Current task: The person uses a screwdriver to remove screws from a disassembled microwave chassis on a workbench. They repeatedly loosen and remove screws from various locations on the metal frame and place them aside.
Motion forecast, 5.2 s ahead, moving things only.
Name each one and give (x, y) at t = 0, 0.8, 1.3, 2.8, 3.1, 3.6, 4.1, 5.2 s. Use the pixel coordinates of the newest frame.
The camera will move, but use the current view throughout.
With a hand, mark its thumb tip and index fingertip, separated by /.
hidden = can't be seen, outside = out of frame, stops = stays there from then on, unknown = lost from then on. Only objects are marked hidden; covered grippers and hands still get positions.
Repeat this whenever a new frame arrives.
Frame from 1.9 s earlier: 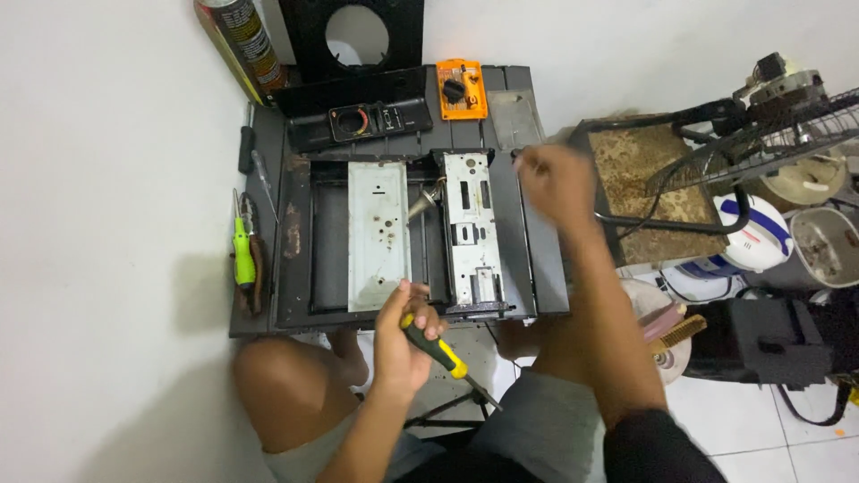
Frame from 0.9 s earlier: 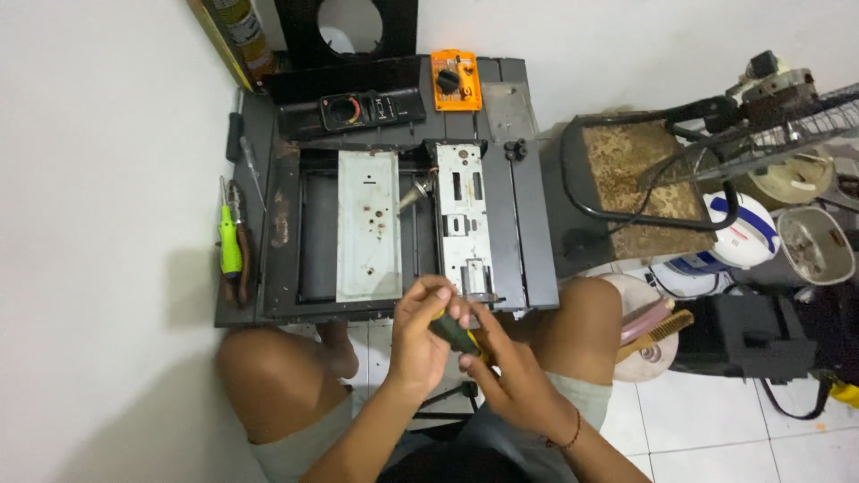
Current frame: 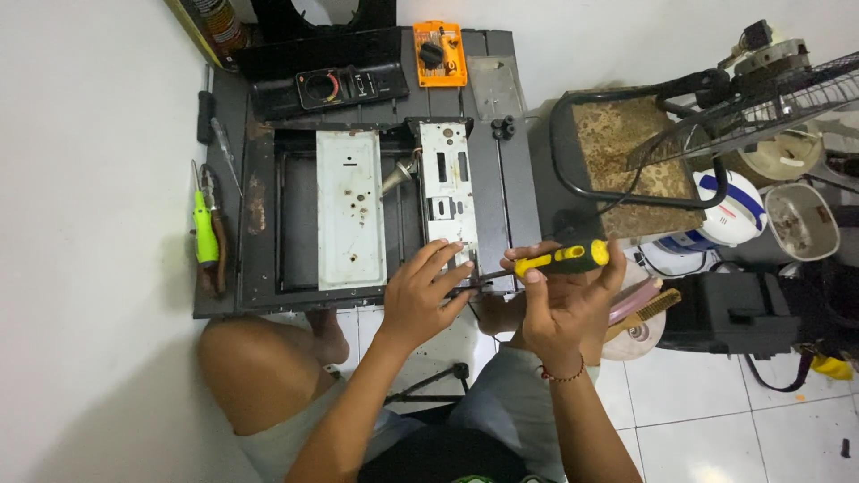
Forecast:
yellow and black screwdriver: (548, 262) (532, 284) (529, 249) (522, 249) (516, 244) (518, 240) (518, 241) (524, 245)
right hand: (521, 269)/(606, 236) (546, 296)/(561, 275) (560, 252)/(550, 218) (586, 253)/(531, 215) (565, 221)/(509, 220) (579, 227)/(536, 200) (540, 234)/(537, 206) (551, 248)/(544, 214)

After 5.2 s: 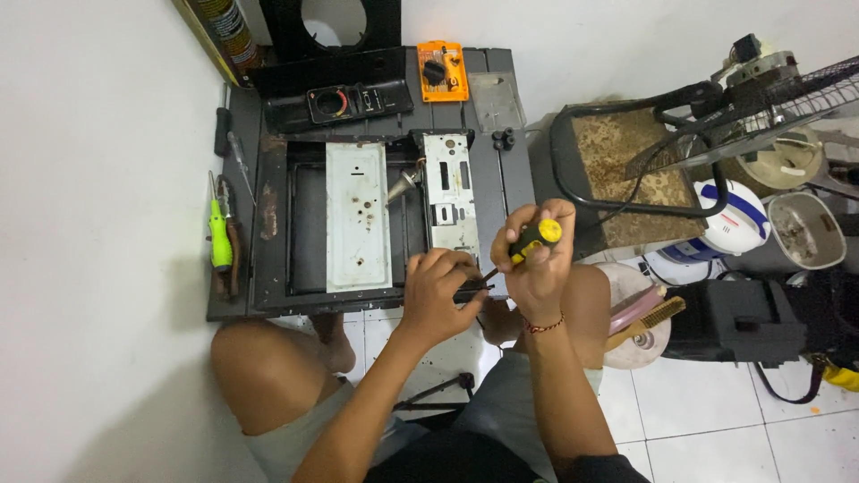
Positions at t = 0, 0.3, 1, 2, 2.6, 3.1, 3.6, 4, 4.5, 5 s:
yellow and black screwdriver: (526, 246) (528, 243) (521, 248) (531, 272) (482, 318) (485, 326) (400, 276) (404, 267) (479, 229) (512, 108)
left hand: (487, 291)/(478, 280) (483, 291)/(478, 281) (483, 289)/(478, 280) (466, 279)/(471, 283) (459, 297)/(462, 296) (465, 306)/(467, 296) (411, 292)/(422, 281) (412, 289)/(417, 281) (474, 251)/(476, 230) (449, 167)/(422, 134)
right hand: (551, 247)/(545, 216) (560, 243)/(546, 213) (557, 250)/(542, 217) (565, 252)/(550, 230) (473, 298)/(464, 295) (473, 304)/(467, 306) (500, 118)/(501, 122) (500, 110)/(501, 113) (482, 235)/(496, 204) (508, 107)/(550, 69)

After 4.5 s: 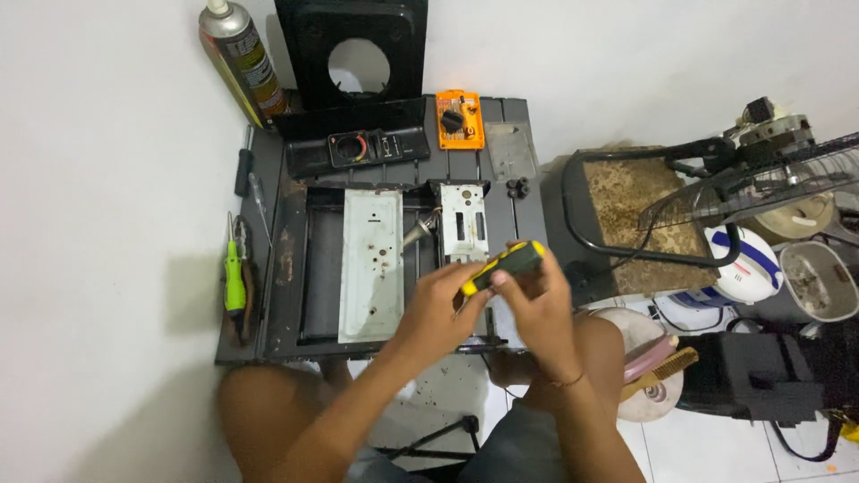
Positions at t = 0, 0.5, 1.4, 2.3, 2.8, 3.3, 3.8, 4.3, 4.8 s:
yellow and black screwdriver: (497, 271) (532, 156) (532, 164) (495, 150) (497, 150) (490, 140) (492, 139) (497, 146) (498, 154)
left hand: (491, 293)/(494, 272) (466, 206)/(441, 173) (470, 216)/(444, 176) (472, 215)/(441, 179) (469, 215)/(441, 178) (488, 158)/(498, 128) (493, 173)/(488, 165) (492, 173)/(486, 164) (499, 178)/(485, 169)
right hand: (499, 277)/(513, 246) (528, 155)/(570, 121) (525, 165)/(556, 129) (526, 115)/(493, 107) (535, 125)/(506, 110) (516, 121)/(472, 117) (485, 134)/(493, 101) (487, 142)/(514, 101) (486, 149)/(518, 115)

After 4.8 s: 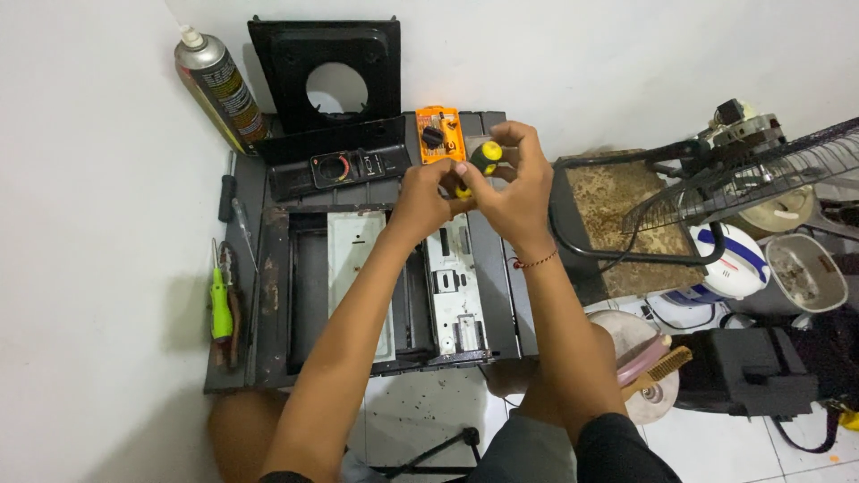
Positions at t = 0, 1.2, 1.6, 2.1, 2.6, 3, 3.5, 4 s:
yellow and black screwdriver: (476, 169) (450, 201) (451, 197) (450, 200) (449, 202) (452, 204) (456, 204) (457, 208)
left hand: (479, 191)/(466, 184) (442, 213)/(444, 219) (441, 212)/(445, 216) (441, 216)/(445, 216) (439, 215)/(444, 216) (443, 212)/(450, 208) stops
right hand: (464, 165)/(492, 131) (466, 212)/(465, 220) (473, 221)/(459, 215) (451, 217)/(451, 214) (449, 223)/(445, 214) (468, 211)/(462, 215) (466, 214)/(463, 218) (464, 217)/(462, 221)

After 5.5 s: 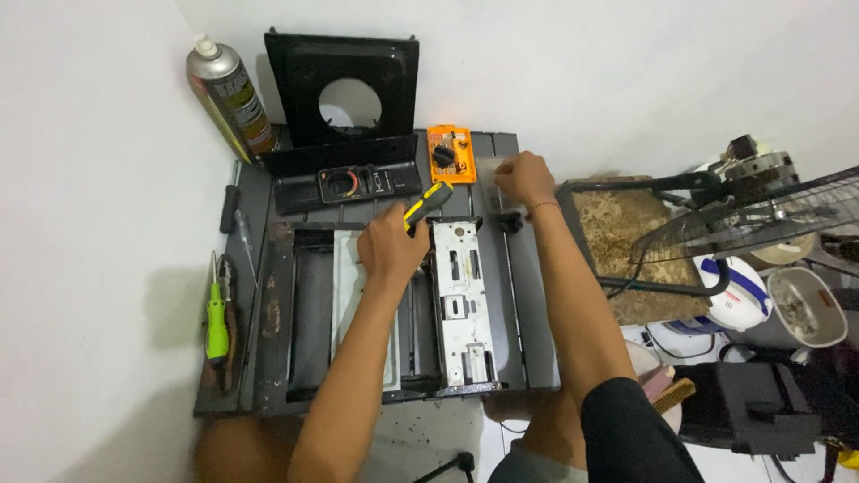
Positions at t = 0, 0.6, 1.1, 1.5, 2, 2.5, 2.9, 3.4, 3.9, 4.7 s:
yellow and black screwdriver: (424, 207) (425, 213) (460, 222) (530, 187) (499, 196) (503, 195) (504, 195) (493, 195) (451, 174) (462, 176)
left hand: (413, 221)/(409, 221) (418, 226)/(413, 223) (455, 231)/(453, 217) (429, 224)/(436, 208) (436, 230)/(438, 214) (437, 230)/(439, 213) (438, 230)/(440, 214) (439, 230)/(440, 215) (435, 229)/(434, 214) (442, 233)/(437, 216)
right hand: (496, 180)/(498, 175) (493, 186)/(495, 184) (460, 235)/(463, 232) (528, 193)/(549, 169) (491, 203)/(513, 176) (497, 203)/(519, 177) (500, 201)/(520, 177) (482, 199)/(519, 161) (447, 141)/(456, 131) (468, 135)/(465, 134)

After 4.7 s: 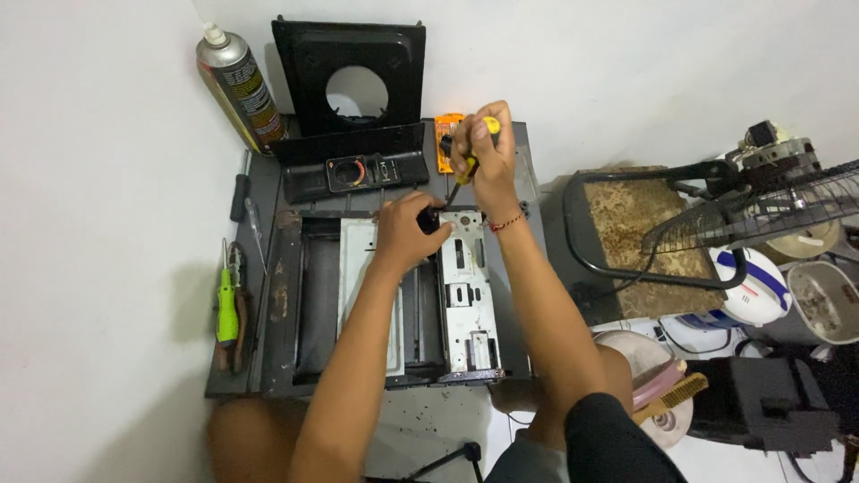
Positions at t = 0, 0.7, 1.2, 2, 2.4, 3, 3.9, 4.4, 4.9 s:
yellow and black screwdriver: (471, 162) (467, 151) (466, 152) (464, 147) (471, 148) (479, 149) (476, 147) (484, 145) (539, 167)
right hand: (477, 120)/(474, 120) (502, 105)/(460, 116) (500, 113)/(473, 98) (502, 108)/(457, 109) (505, 110)/(468, 104) (477, 121)/(493, 113) (510, 121)/(480, 99) (479, 133)/(486, 116) (558, 155)/(542, 128)

